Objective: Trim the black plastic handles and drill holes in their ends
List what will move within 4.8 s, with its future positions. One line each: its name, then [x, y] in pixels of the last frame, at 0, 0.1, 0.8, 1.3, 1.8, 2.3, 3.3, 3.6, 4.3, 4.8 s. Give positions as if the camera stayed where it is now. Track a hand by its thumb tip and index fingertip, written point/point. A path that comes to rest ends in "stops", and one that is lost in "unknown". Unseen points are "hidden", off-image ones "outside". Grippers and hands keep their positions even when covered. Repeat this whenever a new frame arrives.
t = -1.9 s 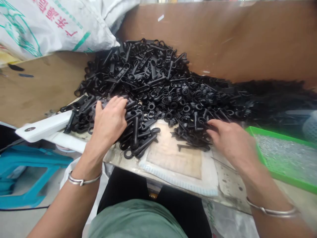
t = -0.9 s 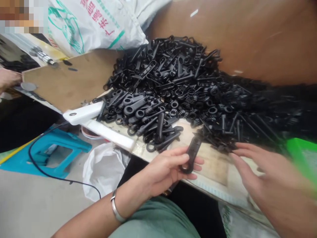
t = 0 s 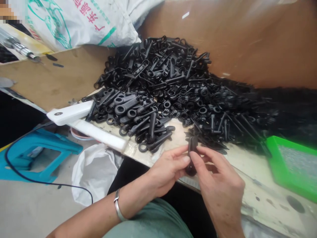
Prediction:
black plastic handle: [192, 156] [191, 155] [190, 156] [193, 154] [193, 156] [194, 154] [192, 148] [202, 152] [206, 159] [199, 149]
left hand: [197, 159]/[203, 146] [198, 158]/[203, 145] [195, 157]/[204, 147] [201, 172]/[206, 143] [195, 167]/[206, 154] [197, 163]/[201, 163] [207, 159]/[200, 154] [204, 166]/[210, 166] [203, 172]/[207, 175] [210, 154]/[210, 146]
right hand: [195, 153]/[197, 149] [196, 155]/[195, 148] [193, 156]/[195, 150] [196, 157]/[197, 161] [197, 149]/[193, 138] [196, 150]/[194, 143] [206, 158]/[206, 154] [194, 157]/[191, 153] [195, 161]/[195, 160] [207, 162]/[210, 153]

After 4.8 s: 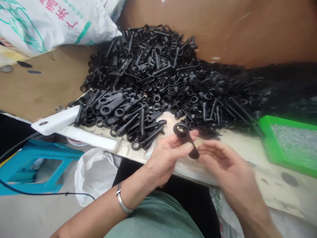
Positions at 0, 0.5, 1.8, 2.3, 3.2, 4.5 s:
black plastic handle: [187, 139] [209, 159] [194, 144] [190, 139] [195, 145] [193, 142]
left hand: [197, 144]/[199, 136] [204, 167]/[209, 157] [199, 150]/[205, 146] [197, 141]/[201, 136] [200, 154]/[205, 145] [200, 145]/[196, 140]
right hand: [197, 151]/[201, 142] [218, 162]/[215, 157] [199, 140]/[192, 133] [187, 146]/[186, 145] [191, 149]/[193, 136] [197, 147]/[198, 137]

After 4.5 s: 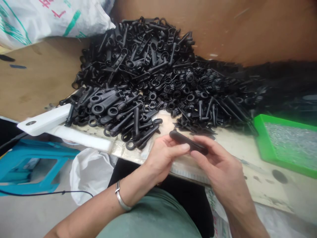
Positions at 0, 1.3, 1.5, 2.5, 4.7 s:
black plastic handle: [188, 142] [209, 155] [207, 152] [203, 166] [153, 110]
left hand: [195, 146]/[191, 140] [209, 163]/[219, 161] [202, 158]/[218, 154] [189, 162]/[194, 166] [189, 133]/[191, 140]
right hand: [192, 147]/[193, 137] [201, 155]/[202, 152] [197, 152]/[199, 151] [197, 168]/[195, 157] unknown

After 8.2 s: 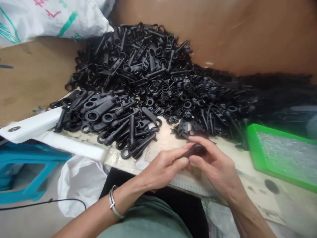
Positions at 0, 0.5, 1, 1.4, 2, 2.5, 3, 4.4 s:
black plastic handle: [192, 151] [123, 93] hidden hidden hidden hidden hidden hidden
black plastic handle: hidden [244, 136] [208, 141] [171, 164] [172, 154] [169, 152] [168, 150] [174, 154]
flat black plastic handle cover: hidden hidden hidden [196, 137] [215, 119] [190, 163] [186, 156] [177, 148]
left hand: [192, 159]/[201, 159] [122, 109]/[128, 92] [144, 116]/[151, 110] [183, 164]/[181, 157] [176, 154]/[181, 147] [174, 159]/[178, 144] [173, 153]/[178, 142] [181, 164]/[190, 141]
right hand: [188, 153]/[188, 140] [248, 131]/[247, 129] [227, 150]/[225, 140] [200, 138]/[198, 133] [215, 131]/[215, 130] [196, 158]/[195, 165] [181, 158]/[188, 148] [182, 155]/[182, 143]

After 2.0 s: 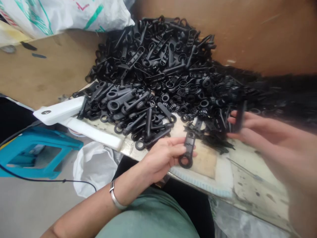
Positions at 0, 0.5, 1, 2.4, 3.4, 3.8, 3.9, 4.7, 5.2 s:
black plastic handle: [188, 149] [185, 148] [184, 145] [191, 150] [191, 150] [198, 141] [202, 145] [208, 157] [208, 160]
flat black plastic handle cover: [240, 118] [204, 161] [200, 154] [195, 144] hidden hidden hidden hidden hidden
left hand: [193, 150]/[197, 143] [191, 155]/[194, 141] [190, 148]/[195, 138] [198, 160]/[210, 138] [198, 157]/[204, 149] [208, 143]/[207, 134] [206, 148]/[200, 131] [203, 163]/[211, 152] [206, 167]/[217, 158]
right hand: [238, 131]/[238, 130] [213, 156]/[209, 164] [197, 155]/[202, 147] [200, 151]/[200, 140] [194, 144]/[192, 139] [196, 153]/[198, 145] [205, 156]/[203, 149] [199, 155]/[201, 154] [201, 160]/[200, 157]

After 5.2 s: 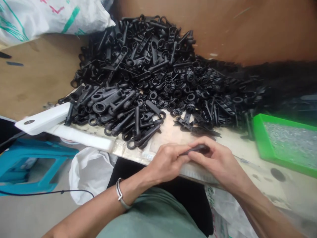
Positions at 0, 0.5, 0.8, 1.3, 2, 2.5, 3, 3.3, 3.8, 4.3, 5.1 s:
black plastic handle: [195, 150] [192, 145] [193, 148] [191, 148] [196, 150] [190, 147] [194, 151] [190, 148] [192, 143] [116, 99] hidden
black plastic handle: hidden hidden hidden hidden hidden hidden hidden hidden hidden [224, 115] [182, 145]
left hand: [193, 158]/[203, 147] [188, 151]/[195, 143] [186, 154]/[198, 145] [186, 152]/[195, 146] [200, 158]/[192, 170] [197, 155]/[203, 152] [184, 158]/[198, 152] [192, 153]/[199, 152] [178, 148]/[193, 138] [139, 105]/[143, 105] [192, 142]/[191, 149]
right hand: [189, 151]/[188, 149] [184, 146]/[187, 145] [190, 148]/[189, 146] [186, 146]/[188, 147] [201, 131]/[196, 147] [189, 148]/[190, 140] [186, 151]/[189, 150] [187, 149]/[187, 141] [199, 150]/[198, 136] [218, 120]/[226, 115] [203, 118]/[201, 119]

